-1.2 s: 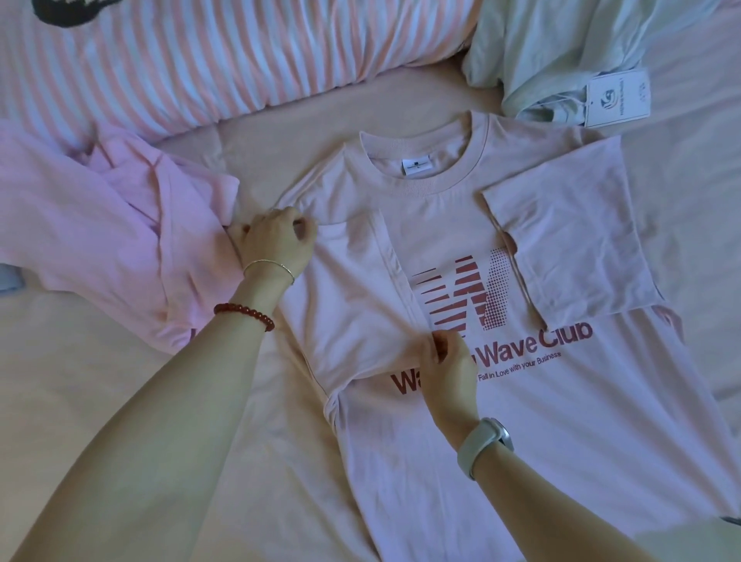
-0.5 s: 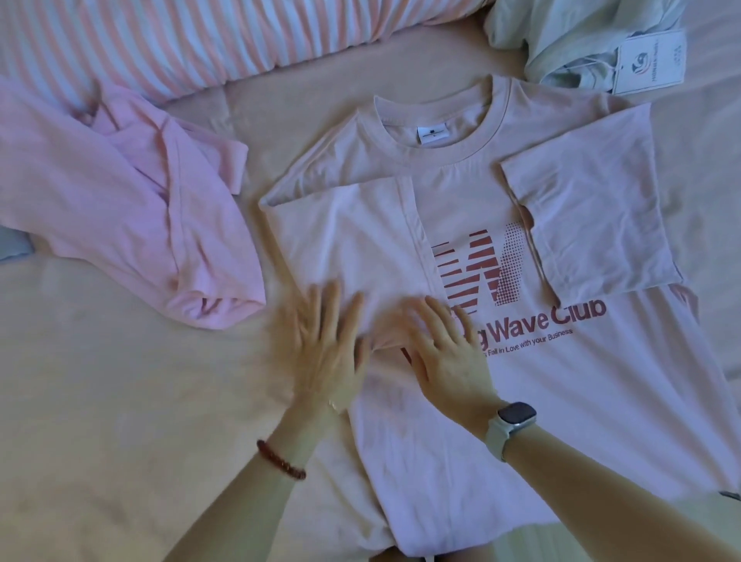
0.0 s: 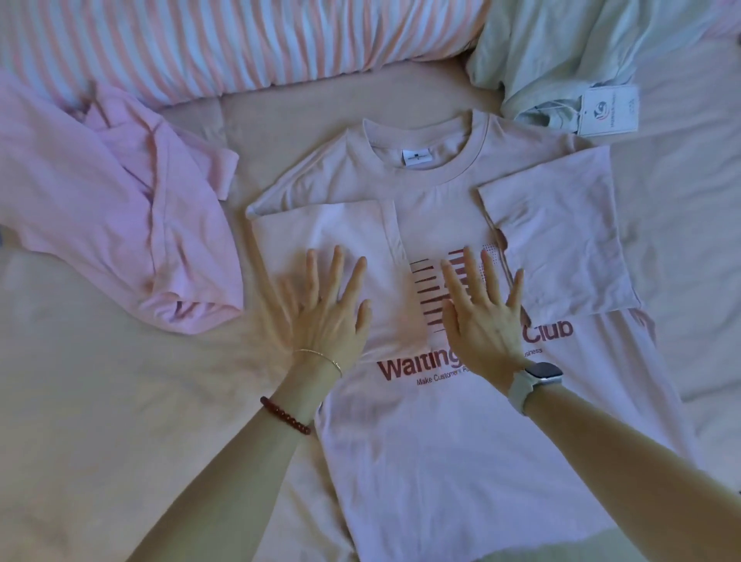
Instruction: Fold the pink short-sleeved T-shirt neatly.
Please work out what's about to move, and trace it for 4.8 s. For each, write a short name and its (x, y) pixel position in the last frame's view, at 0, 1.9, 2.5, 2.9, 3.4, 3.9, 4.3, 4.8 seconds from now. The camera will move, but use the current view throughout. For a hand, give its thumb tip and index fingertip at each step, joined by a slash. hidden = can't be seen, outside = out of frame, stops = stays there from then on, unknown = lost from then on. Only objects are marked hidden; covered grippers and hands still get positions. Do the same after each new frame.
pale pink short-sleeved T-shirt: (480, 336) (519, 407) (510, 432) (521, 439) (520, 443) (515, 443) (521, 445) (524, 434)
left hand: (363, 300)/(355, 265) (411, 434)/(432, 396) (440, 538)/(438, 502) (380, 458)/(335, 427) (372, 463)/(325, 423) (306, 444)/(325, 486) (341, 447)/(291, 433) (480, 408)/(459, 365)
right hand: (447, 299)/(445, 260) (600, 355)/(586, 348) (627, 472)/(593, 445) (533, 449)/(511, 409) (526, 435)/(504, 400) (544, 414)/(523, 393) (666, 358)/(691, 333) (687, 356)/(697, 367)

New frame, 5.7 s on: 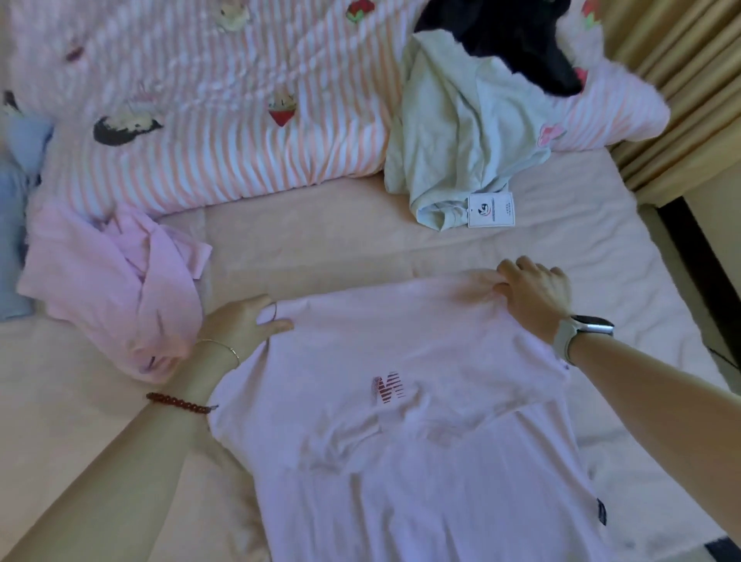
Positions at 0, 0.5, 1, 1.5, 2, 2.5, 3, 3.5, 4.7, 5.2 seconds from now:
pale pink short-sleeved T-shirt: (405, 411) (389, 350) (390, 383) (396, 386) (384, 382) (388, 380) (386, 375) (388, 377) (382, 381) (373, 387)
left hand: (290, 320)/(265, 319) (229, 349)/(253, 318) (267, 500)/(283, 453) (256, 338)/(242, 334) (215, 322)/(220, 326) (231, 315)/(219, 317) (177, 316)/(186, 327) (247, 439)/(243, 447) (228, 492)/(226, 489) (465, 438)/(463, 404)
right hand: (500, 278)/(504, 269) (524, 279)/(517, 274) (543, 443)/(519, 426) (385, 373)/(375, 338) (374, 365)/(373, 331) (372, 364)/(365, 330) (350, 356)/(351, 321) (355, 400)/(348, 365) (375, 396)/(366, 368) (541, 330)/(536, 316)

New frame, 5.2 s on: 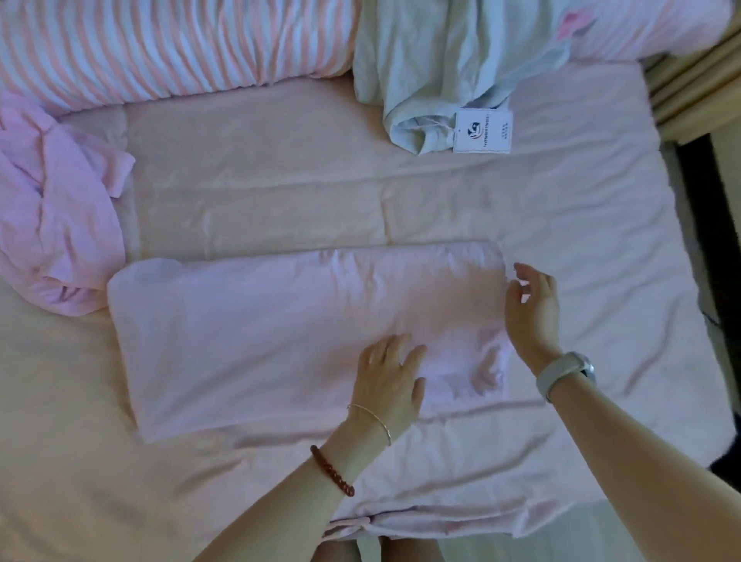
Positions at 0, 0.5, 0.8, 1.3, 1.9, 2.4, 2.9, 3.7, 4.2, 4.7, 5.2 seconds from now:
pale pink short-sleeved T-shirt: (318, 336) (324, 334) (336, 331) (330, 328) (340, 330) (327, 329) (318, 338) (214, 349) (195, 355) (197, 355) (232, 340)
left hand: (416, 396)/(418, 359) (462, 435)/(467, 387) (461, 406)/(469, 400) (349, 308)/(338, 278) (216, 276)/(186, 251) (400, 358)/(385, 314) (353, 336)/(363, 322) (180, 380)/(167, 386) (139, 396)/(134, 397) (141, 368)/(138, 328) (199, 312)/(196, 276)
right hand: (517, 282)/(514, 266) (510, 237)/(504, 238) (500, 279)/(489, 251) (486, 292)/(490, 257) (422, 288)/(421, 255) (496, 314)/(501, 311) (452, 315)/(450, 309) (211, 310)/(206, 296) (151, 259)/(156, 262) (228, 311)/(219, 285) (255, 306)/(252, 277)

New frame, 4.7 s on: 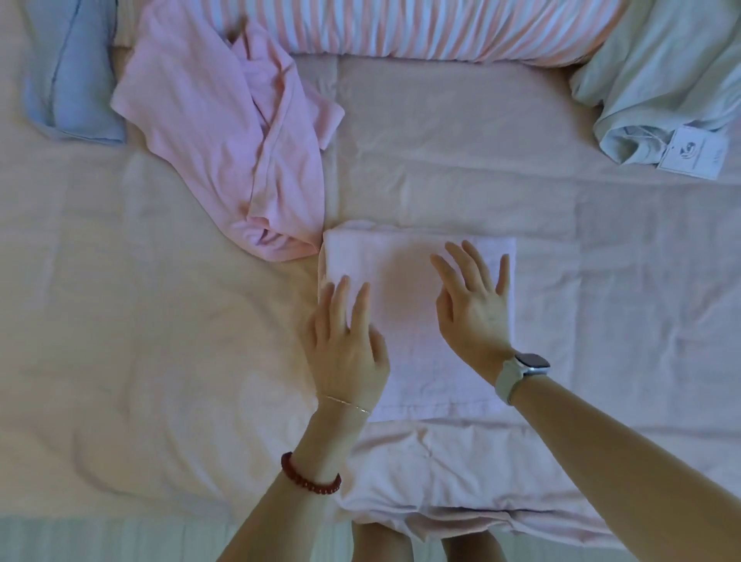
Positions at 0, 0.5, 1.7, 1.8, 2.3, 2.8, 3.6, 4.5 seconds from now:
pale pink short-sleeved T-shirt: (417, 324) (412, 314) (423, 322) (424, 323) (422, 421) outside (58, 339) (71, 341)
left hand: (367, 327)/(364, 286) (385, 280)/(381, 243) (348, 290)/(347, 285) (346, 291)/(341, 287) (320, 382)/(315, 375) outside outside (44, 285)/(31, 246)
right hand: (449, 287)/(437, 259) (446, 285)/(437, 255) (490, 296)/(492, 288) (493, 300)/(495, 287) (503, 383)/(501, 348) (11, 404)/outside (125, 347)/(151, 331) (108, 304)/(104, 269)

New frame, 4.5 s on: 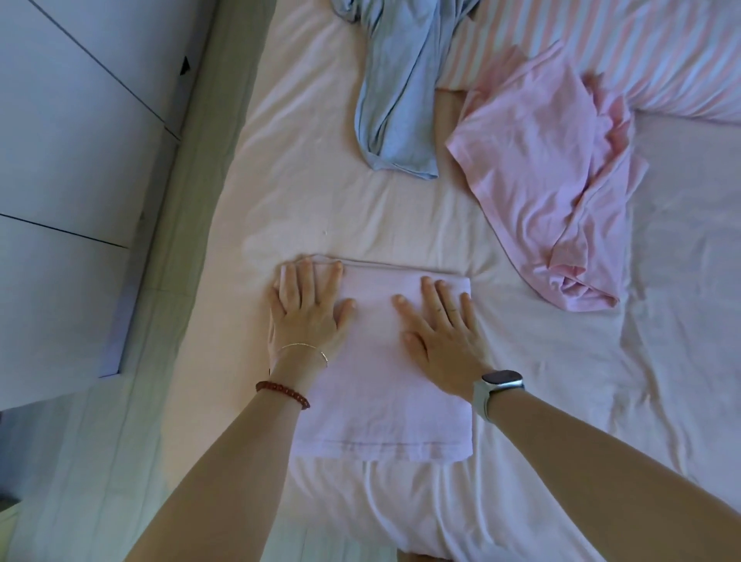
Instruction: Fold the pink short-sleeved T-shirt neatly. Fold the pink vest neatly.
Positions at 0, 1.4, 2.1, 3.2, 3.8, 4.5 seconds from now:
pale pink short-sleeved T-shirt: (376, 362) (464, 380) stops
pink sleeveless vest: (550, 174) (659, 327) (695, 375) (651, 382) (698, 416) outside
left hand: (345, 302)/(333, 263) (647, 415)/(637, 341) (701, 374)/(680, 305) (663, 330)/(641, 286) (660, 265)/(621, 231) outside
right hand: (410, 330)/(401, 295) outside outside (714, 322)/(700, 322) outside outside

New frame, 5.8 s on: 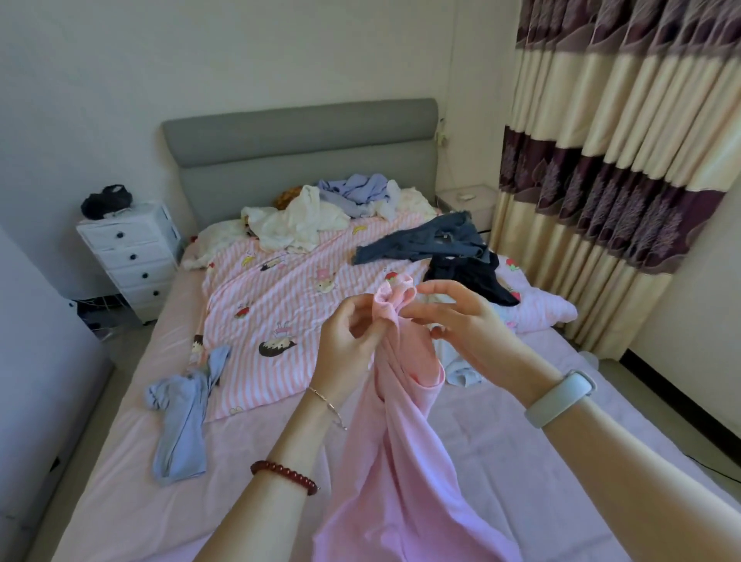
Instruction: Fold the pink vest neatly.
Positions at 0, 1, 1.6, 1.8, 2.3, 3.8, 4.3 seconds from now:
pink sleeveless vest: (399, 446) (415, 430) outside hidden outside (410, 463) hidden
left hand: (390, 311)/(386, 302) (326, 336)/(343, 344) unknown
right hand: (416, 308)/(409, 289) (545, 340)/(557, 358) unknown

